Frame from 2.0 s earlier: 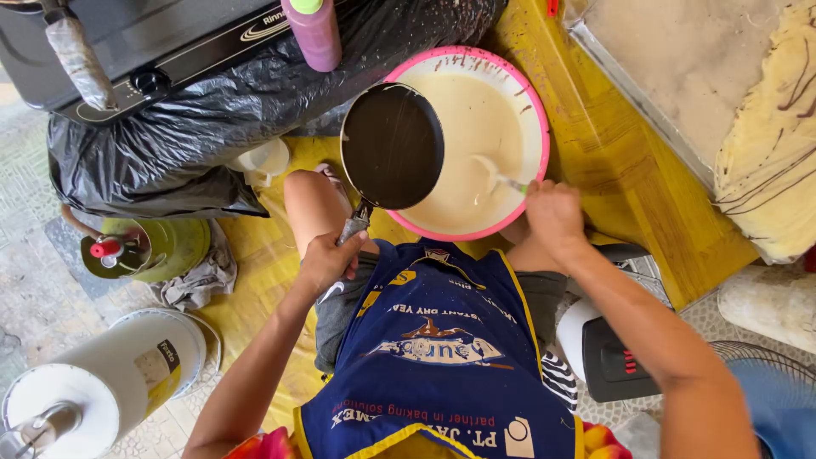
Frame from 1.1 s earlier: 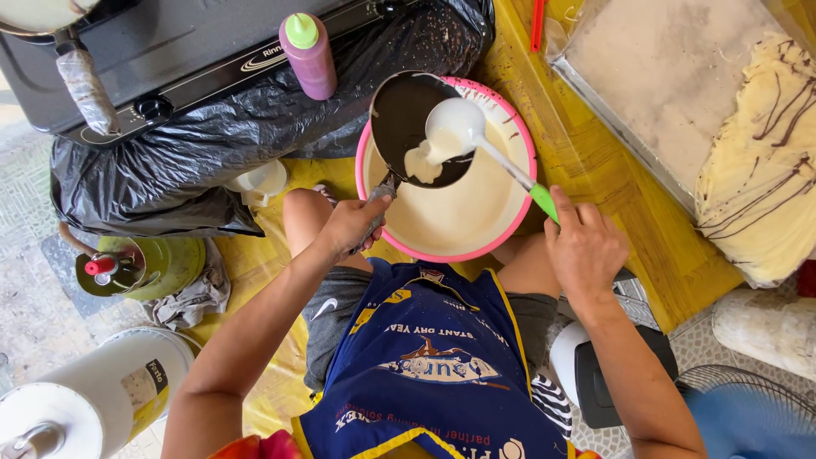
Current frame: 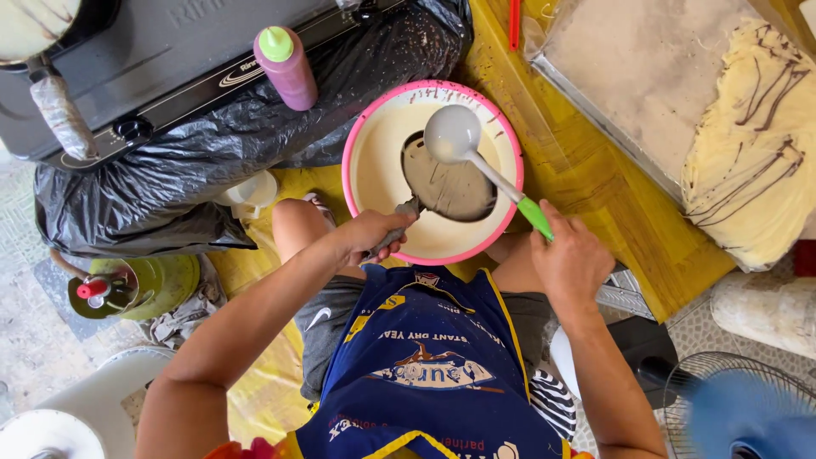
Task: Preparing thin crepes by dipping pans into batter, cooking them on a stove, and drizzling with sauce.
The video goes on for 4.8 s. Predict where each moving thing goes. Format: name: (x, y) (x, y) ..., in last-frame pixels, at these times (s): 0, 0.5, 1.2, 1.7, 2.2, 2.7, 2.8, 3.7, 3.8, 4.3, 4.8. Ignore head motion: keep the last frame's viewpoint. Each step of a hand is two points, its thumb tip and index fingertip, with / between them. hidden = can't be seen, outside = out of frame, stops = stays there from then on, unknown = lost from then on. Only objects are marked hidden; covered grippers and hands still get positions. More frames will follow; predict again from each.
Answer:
small black crepe pan with wrapped handle: (449, 176) (475, 176) (422, 158) (429, 168) (436, 156) (439, 157) (436, 157) (429, 169) (415, 121) outside outside
ladle with green handle: (491, 172) (539, 160) (520, 193) (479, 239) (476, 243) (494, 251) stops
left hand: (412, 217)/(403, 240) (421, 261)/(418, 278) (381, 239)/(354, 243) (370, 235)/(344, 235) (375, 232)/(350, 231) (377, 233)/(352, 234) (376, 232)/(352, 231) (400, 243)/(400, 264) (399, 196)/(396, 219) outside outside
right hand: (538, 231)/(543, 204) (588, 236)/(592, 210) (557, 242)/(566, 222) (506, 265)/(499, 252) (484, 241)/(491, 232) (492, 138)/(491, 133) (517, 184)/(521, 182) outside outside (618, 58)/(594, 32) (724, 217)/(727, 207)

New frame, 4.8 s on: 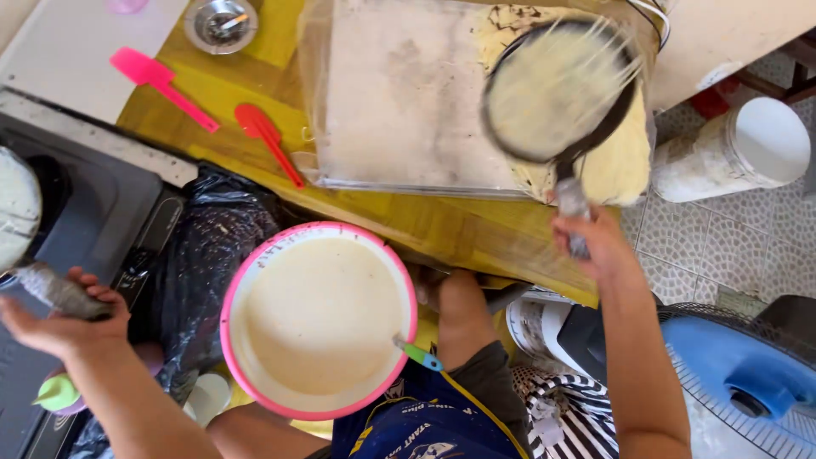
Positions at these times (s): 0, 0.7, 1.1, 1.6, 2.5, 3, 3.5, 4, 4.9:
small black crepe pan with wrapped handle: (13, 210) outside outside outside hidden hidden hidden hidden hidden
small black crepe pan with wrapped handle: (561, 89) (522, 37) (162, 286) outside (312, 373) (246, 396) outside outside (255, 363)
ladle with green handle: (413, 351) (413, 351) (413, 351) (413, 351) (413, 351) (413, 351) (413, 351) (408, 348) (348, 351)
purple squeeze bottle with green cap: (79, 389) (79, 389) (79, 389) (120, 310) (357, 435) (314, 404) (184, 397) (84, 392) (84, 392)
left hand: (5, 305)/(68, 272) (350, 347)/(351, 328) (337, 419)/(305, 388) outside outside outside outside outside (275, 430)/(279, 447)
right hand: (553, 224)/(553, 205) (543, 149)/(562, 135) (326, 348)/(307, 404) (142, 305)/(126, 278) (383, 429)/(381, 370) (323, 375)/(353, 305) (136, 332)/(114, 312) (419, 347)/(435, 322) (426, 350)/(415, 323)

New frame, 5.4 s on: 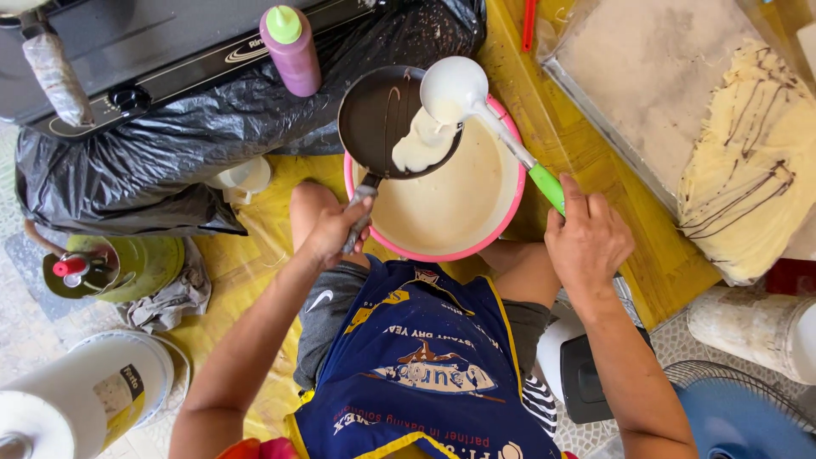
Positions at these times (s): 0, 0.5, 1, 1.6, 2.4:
small black crepe pan with wrapped handle: (399, 122) (435, 89) (467, 174) (506, 172) (447, 129)
ladle with green handle: (495, 128) (502, 155) (512, 178) (576, 148) (520, 215)
left hand: (369, 201)/(368, 224) (419, 216)/(411, 223) (432, 217)/(416, 233) (451, 271)/(446, 271) (377, 222)/(354, 205)
right hand: (565, 207)/(563, 178) (597, 244)/(585, 219) (559, 244)/(566, 219) (623, 245)/(632, 214) (551, 265)/(555, 249)

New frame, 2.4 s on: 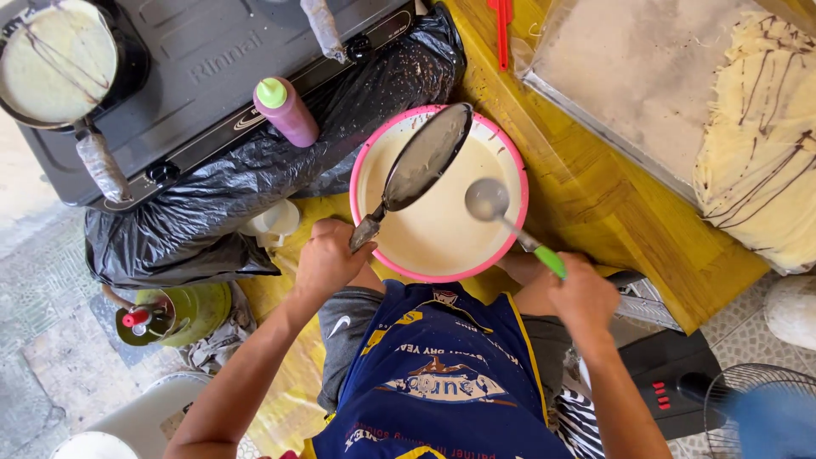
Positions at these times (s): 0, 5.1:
ladle with green handle: (513, 228) (492, 264)
left hand: (373, 251)/(352, 238) (179, 302)/(154, 319)

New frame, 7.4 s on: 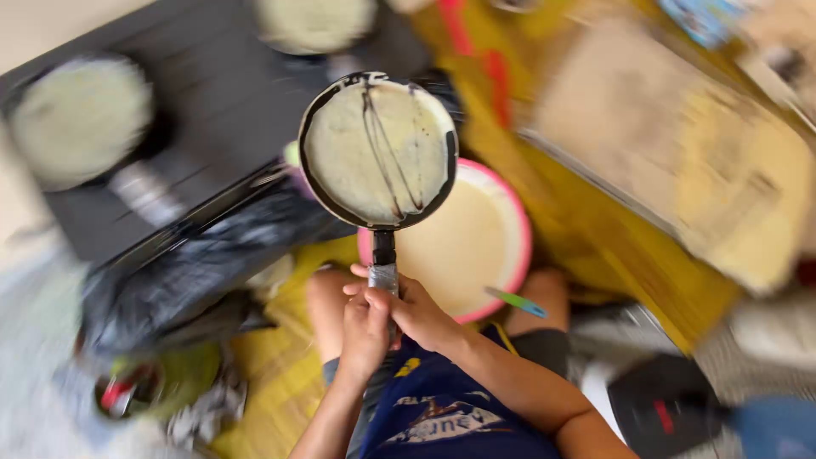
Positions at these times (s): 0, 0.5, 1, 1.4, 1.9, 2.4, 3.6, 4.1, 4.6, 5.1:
small black crepe pan with wrapped handle: (379, 150) (774, 160) (747, 139) (743, 115) (260, 213) (306, 248) (290, 242) (337, 181) (440, 191) (398, 245)
purple squeeze bottle with green cap: (298, 168) (298, 168) (298, 168) (298, 168) (325, 169) (356, 170) (390, 176) (341, 174) (301, 172) (301, 172)
left hand: (377, 287)/(392, 322) (527, 286)/(515, 305) (534, 279)/(521, 296) (536, 300)/(516, 312) (405, 308)/(384, 284) (336, 360)/(337, 378) (328, 370)/(322, 390) (303, 382)/(331, 365) (364, 408)/(386, 374) (378, 366)/(365, 371)
right hand: (368, 291)/(355, 268) (731, 235)/(737, 234) (802, 221)/outside outside (403, 222)/(389, 248) (336, 181)/(361, 130) (381, 188)/(399, 141) (365, 279)/(342, 279) (409, 370)/(392, 328) (511, 304)/(525, 292)

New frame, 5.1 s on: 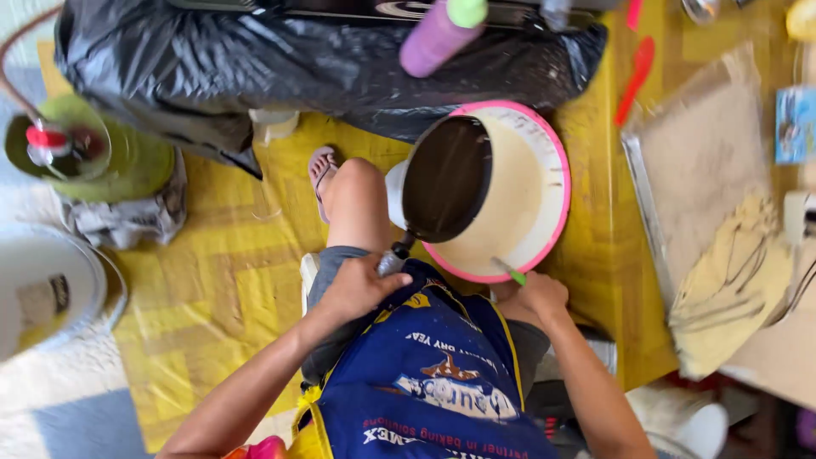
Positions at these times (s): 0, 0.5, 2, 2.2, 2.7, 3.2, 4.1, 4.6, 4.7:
small black crepe pan with wrapped handle: (447, 177) (492, 168) (593, 172) (569, 210) (588, 202) (548, 187) (540, 188) (515, 169) (526, 175)
ladle with green handle: (511, 272) (585, 253) (630, 219) (628, 219) (672, 225) (628, 245) (538, 275) (564, 271) (564, 271)
left hand: (410, 284)/(383, 280) (434, 229)/(400, 226) (536, 228)/(518, 250) (523, 241)/(501, 255) (516, 266)/(497, 275) (488, 246)/(457, 233) (456, 229)/(449, 225) (473, 241)/(458, 250) (484, 243)/(467, 252)
right hand: (510, 288)/(523, 284) (617, 291)/(623, 283) (638, 296)/(654, 274) (626, 285)/(645, 266) (649, 300)/(676, 282) (616, 300)/(627, 283) (541, 295)/(534, 284) outside/(560, 13) outside

